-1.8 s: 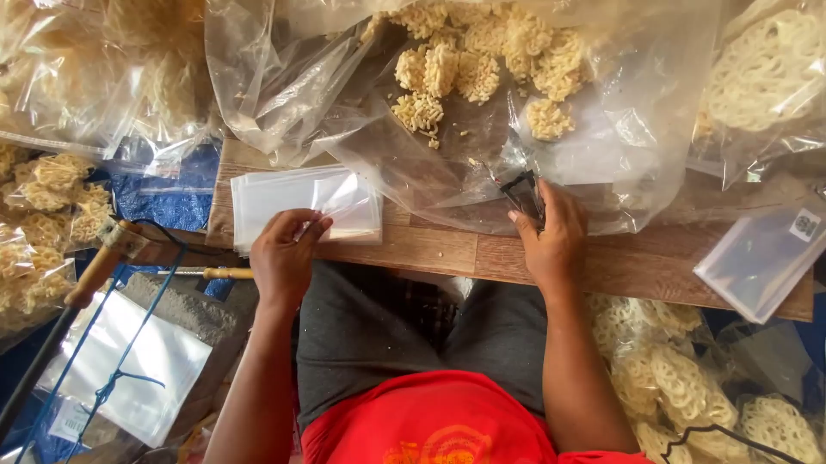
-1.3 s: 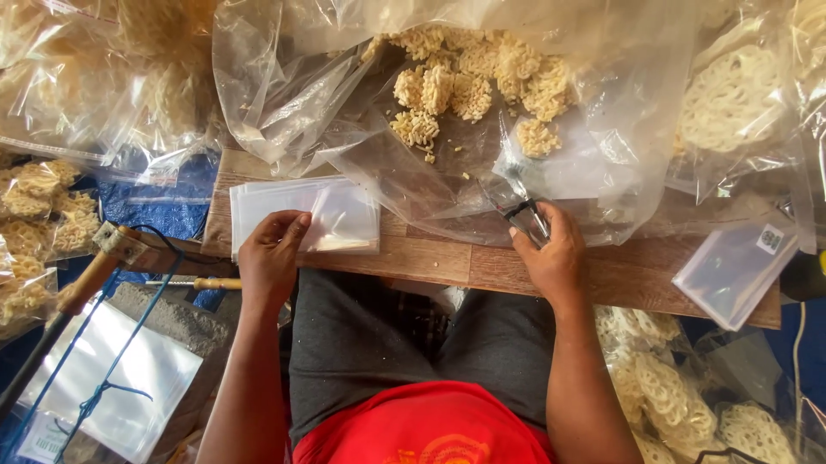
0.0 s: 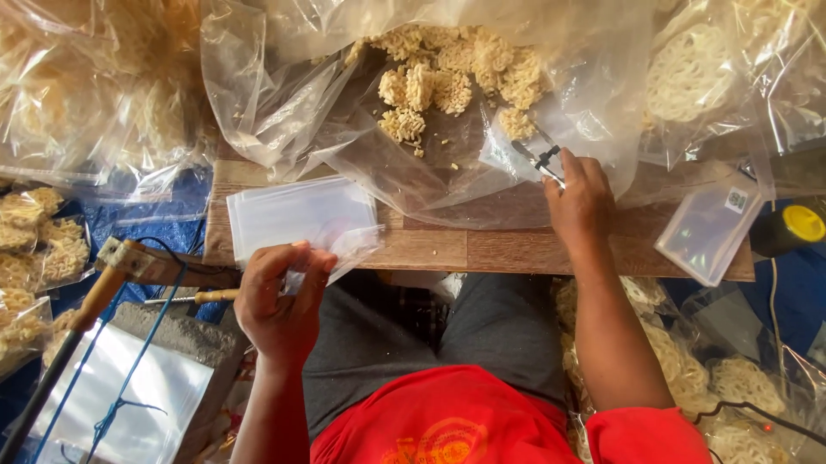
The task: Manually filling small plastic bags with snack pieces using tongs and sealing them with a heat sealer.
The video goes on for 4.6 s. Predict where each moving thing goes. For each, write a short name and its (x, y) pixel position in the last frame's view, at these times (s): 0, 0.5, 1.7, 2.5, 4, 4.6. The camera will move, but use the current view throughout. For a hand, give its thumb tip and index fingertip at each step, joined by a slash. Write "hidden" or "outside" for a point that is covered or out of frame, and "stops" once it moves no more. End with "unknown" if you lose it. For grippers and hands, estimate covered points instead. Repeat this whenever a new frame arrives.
metal tongs with red and black tips: (539, 156) (561, 155) (536, 176) (515, 195) (519, 147) (532, 175)
small clear plastic bag: (329, 255) (389, 119) (427, 209) (410, 253) (388, 146) (392, 146)
round rice cracker: (516, 122) (514, 104) (455, 171) (409, 226) (388, 131) (391, 136)
round rice cracker: (401, 124) (401, 124) (401, 124) (401, 124) hidden (484, 149)
left hand: (334, 253)/(305, 247) (424, 128)/(415, 98) (455, 200)/(460, 180) (395, 193)/(407, 188) (414, 159)/(402, 93) (408, 164)/(400, 100)
right hand: (549, 176)/(564, 151) (575, 182)/(577, 161) (592, 196)/(559, 169) (548, 211)/(520, 199) (527, 170)/(531, 154) (534, 196)/(548, 164)

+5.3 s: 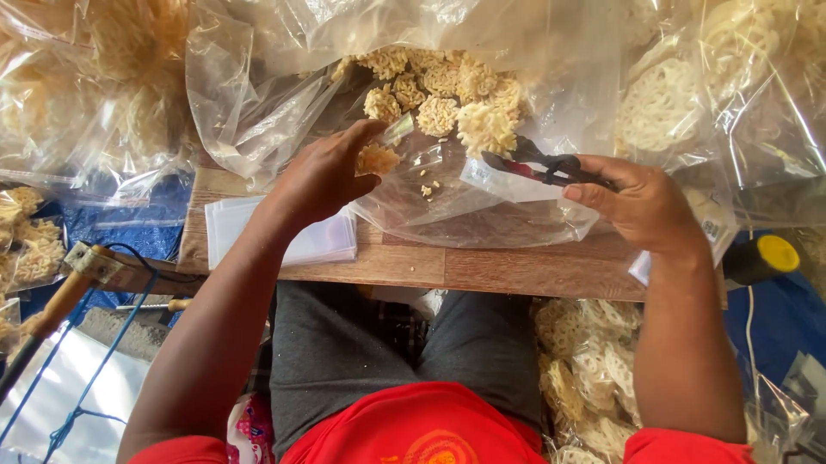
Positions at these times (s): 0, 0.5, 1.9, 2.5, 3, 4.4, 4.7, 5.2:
metal tongs with red and black tips: (545, 168) (536, 167) (451, 198) (447, 140) (430, 107) (474, 104) (521, 83) (523, 108)
small clear plastic bag: (379, 148) (408, 175) (298, 236) (288, 217) (260, 123) (327, 115) (353, 110) (408, 120)
round rice cracker: (376, 159) (401, 176) (313, 261) (303, 237) (283, 154) (308, 128) (323, 123) (375, 172)
round rice cracker: (487, 128) (455, 169) (274, 215) (263, 185) (232, 95) (325, 108) (348, 111) (393, 131)
round rice cracker: (438, 116) (438, 116) (438, 116) (438, 116) hidden (422, 91) (432, 54) (436, 104)
left hand: (373, 184)/(382, 124) (389, 177)/(412, 146) (293, 244)/(305, 202) (283, 229)/(267, 172) (293, 159)/(203, 49) (323, 150)/(324, 61) (328, 149)/(336, 68) (363, 154)/(392, 86)
right hand: (579, 195)/(571, 160) (573, 180)/(555, 154) (464, 216)/(461, 183) (451, 167)/(458, 135) (438, 119)/(439, 89) (485, 125)/(491, 103) (540, 111)/(548, 76) (550, 133)/(547, 91)

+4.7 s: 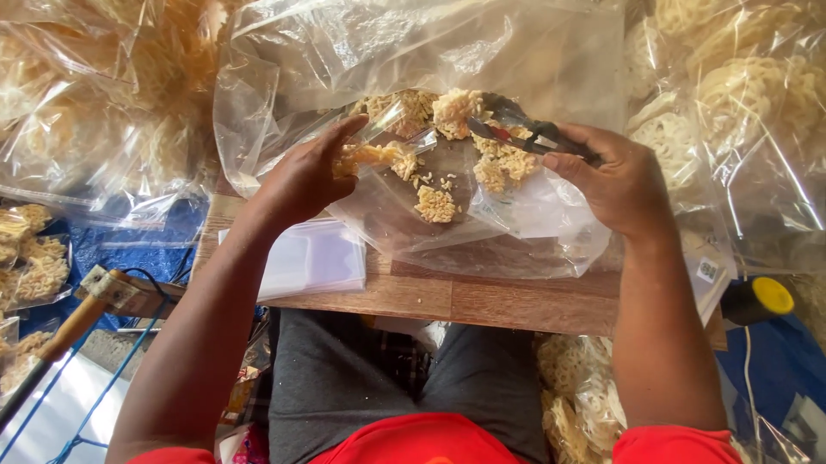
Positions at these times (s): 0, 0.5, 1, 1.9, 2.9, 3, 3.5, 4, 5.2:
metal tongs with red and black tips: (529, 135) (529, 157) (603, 160) (487, 220) stops
small clear plastic bag: (377, 152) (426, 163) (455, 220) (474, 296) (451, 298) (446, 301) (405, 297) (325, 308) (126, 438)
round rice cracker: (348, 162) (393, 209) (439, 256) (472, 311) (449, 320) (445, 324) (402, 318) (329, 325) (155, 460)
round rice cracker: (378, 155) (413, 172) (457, 214) hidden (452, 300) (446, 303) (404, 299) (326, 312) (128, 442)
round rice cracker: (457, 111) (459, 153) (483, 193) (489, 273) (468, 279) (461, 280) (414, 279) (315, 303) (98, 427)
left hand: (351, 186)/(364, 115) (383, 192)/(413, 133) (447, 244)/(462, 180) (470, 285)/(474, 272) (438, 279)/(425, 250) (429, 273)/(430, 265) (368, 265)/(373, 267) (277, 298)/(271, 307) (39, 460)/outside
right hand: (548, 162)/(555, 132) (558, 182)/(555, 145) (651, 202)/(653, 150) (488, 275)/(486, 270) (482, 283)/(479, 269) (477, 279)/(473, 268) (432, 257)/(437, 250) (354, 267)/(369, 268) (109, 372)/(129, 353)

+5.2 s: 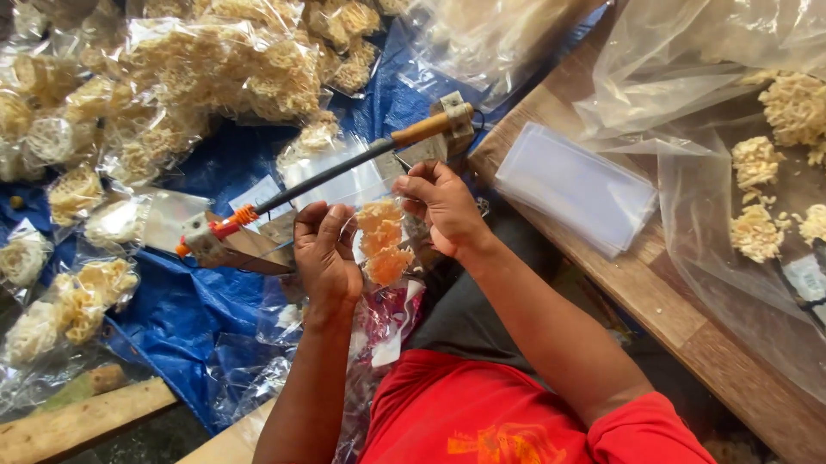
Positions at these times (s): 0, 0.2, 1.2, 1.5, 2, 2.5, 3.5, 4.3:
small clear plastic bag: (381, 235) (371, 227) (367, 222) (366, 220) (452, 250) (641, 362) hidden hidden
round rice cracker: (387, 264) (379, 257) (376, 254) (375, 251) (459, 268) (633, 373) hidden hidden
round rice cracker: (381, 238) (371, 232) (366, 228) (365, 226) (452, 254) (639, 362) hidden hidden
round rice cracker: (377, 215) (366, 208) (360, 203) (359, 203) (448, 240) (643, 351) hidden hidden
left hand: (337, 209)/(321, 206) (318, 205)/(304, 208) (313, 199)/(297, 208) (312, 198)/(297, 209) (432, 260)/(421, 216) (587, 335)/(605, 318) (493, 364)/(492, 302) (585, 259)/(611, 241)
right hand: (397, 180)/(414, 174) (383, 166)/(404, 165) (378, 159)/(401, 162) (377, 160)/(401, 162) (456, 207)/(476, 194) (685, 340)/(663, 347) (590, 461)/(564, 435) (580, 422)/(580, 403)

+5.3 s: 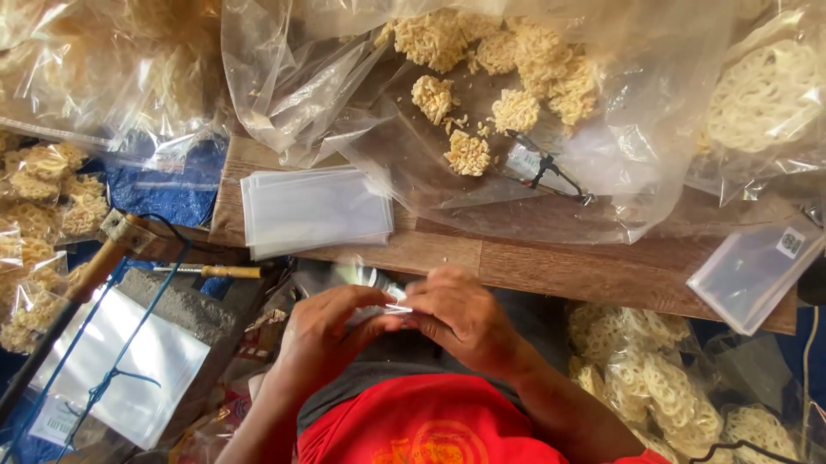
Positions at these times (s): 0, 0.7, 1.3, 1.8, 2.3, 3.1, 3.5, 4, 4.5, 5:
metal tongs with red and black tips: (545, 168) (551, 171) (581, 152) (578, 211) (553, 237) (543, 232) (510, 175) (621, 185) (600, 216) (578, 227)
small clear plastic bag: (381, 294) (357, 278) (365, 155) (428, 199) (439, 252) (412, 328) (368, 302) (427, 202) (448, 211) (452, 245)
round rice cracker: (515, 111) (515, 111) (540, 113) (509, 186) (481, 221) (418, 307) (364, 279) (428, 200) (444, 215) (450, 245)
round rice cracker: (467, 153) (467, 153) (467, 153) (467, 153) (467, 153) (467, 153) (468, 132) (535, 146) (507, 208) (479, 234)
left hand: (396, 326)/(381, 302) (325, 279)/(335, 278) (362, 164)/(351, 159) (425, 202)/(422, 189) (457, 254)/(460, 226) (400, 284)/(420, 273) (362, 320)/(340, 240) (415, 241)/(437, 151) (413, 244)/(449, 179) (431, 279)/(455, 203)
right hand: (406, 327)/(405, 305) (545, 194)/(566, 150) (581, 184)/(591, 149) (599, 253)/(594, 207) (583, 271)/(561, 228) (554, 268)/(543, 216) (516, 188)/(511, 160) (657, 231)/(631, 176) (649, 255)/(621, 207) (615, 269)/(587, 221)

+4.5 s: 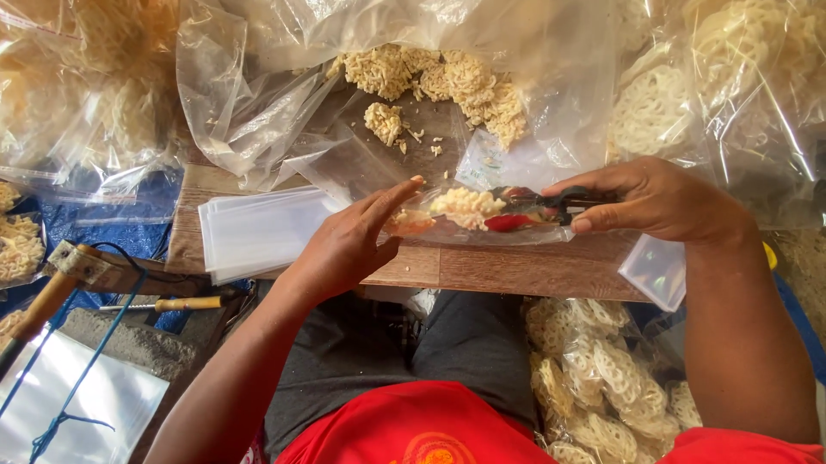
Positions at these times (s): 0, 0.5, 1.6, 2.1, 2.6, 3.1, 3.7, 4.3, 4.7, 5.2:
metal tongs with red and black tips: (542, 209) (524, 219) (476, 178) (420, 91) (441, 93) (447, 135) (432, 93) (421, 77) (534, 132) (555, 187)
small clear plastic bag: (413, 217) (417, 247) (373, 328) (346, 339) (330, 331) (266, 297) (239, 206) (284, 191) (395, 169) (442, 198)
round rice cracker: (409, 222) (415, 250) (371, 351) (361, 366) (346, 352) (298, 309) (277, 232) (295, 220) hidden hidden
round rice cracker: (466, 206) (441, 230) (371, 312) (344, 328) (322, 315) (245, 281) (231, 189) (281, 176) (393, 167) (453, 199)
round rice cracker: hidden hidden hidden hidden hidden hidden hidden hidden (497, 93) (497, 180)
round rice cracker: (383, 121) (383, 121) (383, 121) (411, 94) (430, 123) stops
left hand: (387, 245)/(416, 181) (407, 274)/(422, 203) (363, 320)/(374, 271) (313, 323)/(334, 302) (328, 333)/(321, 300) (273, 302)/(252, 255) (259, 225)/(213, 152) (308, 216)/(255, 141) (386, 201)/(370, 148) (433, 220)/(429, 172)
right hand: (584, 230)/(558, 196) (560, 242)/(533, 208) (483, 206)/(479, 157) (421, 105)/(431, 75) (442, 114)/(456, 76) (451, 149)/(458, 112) (443, 105)/(443, 67) (425, 99)/(434, 78) (551, 151)/(542, 133) (593, 205)/(572, 183)

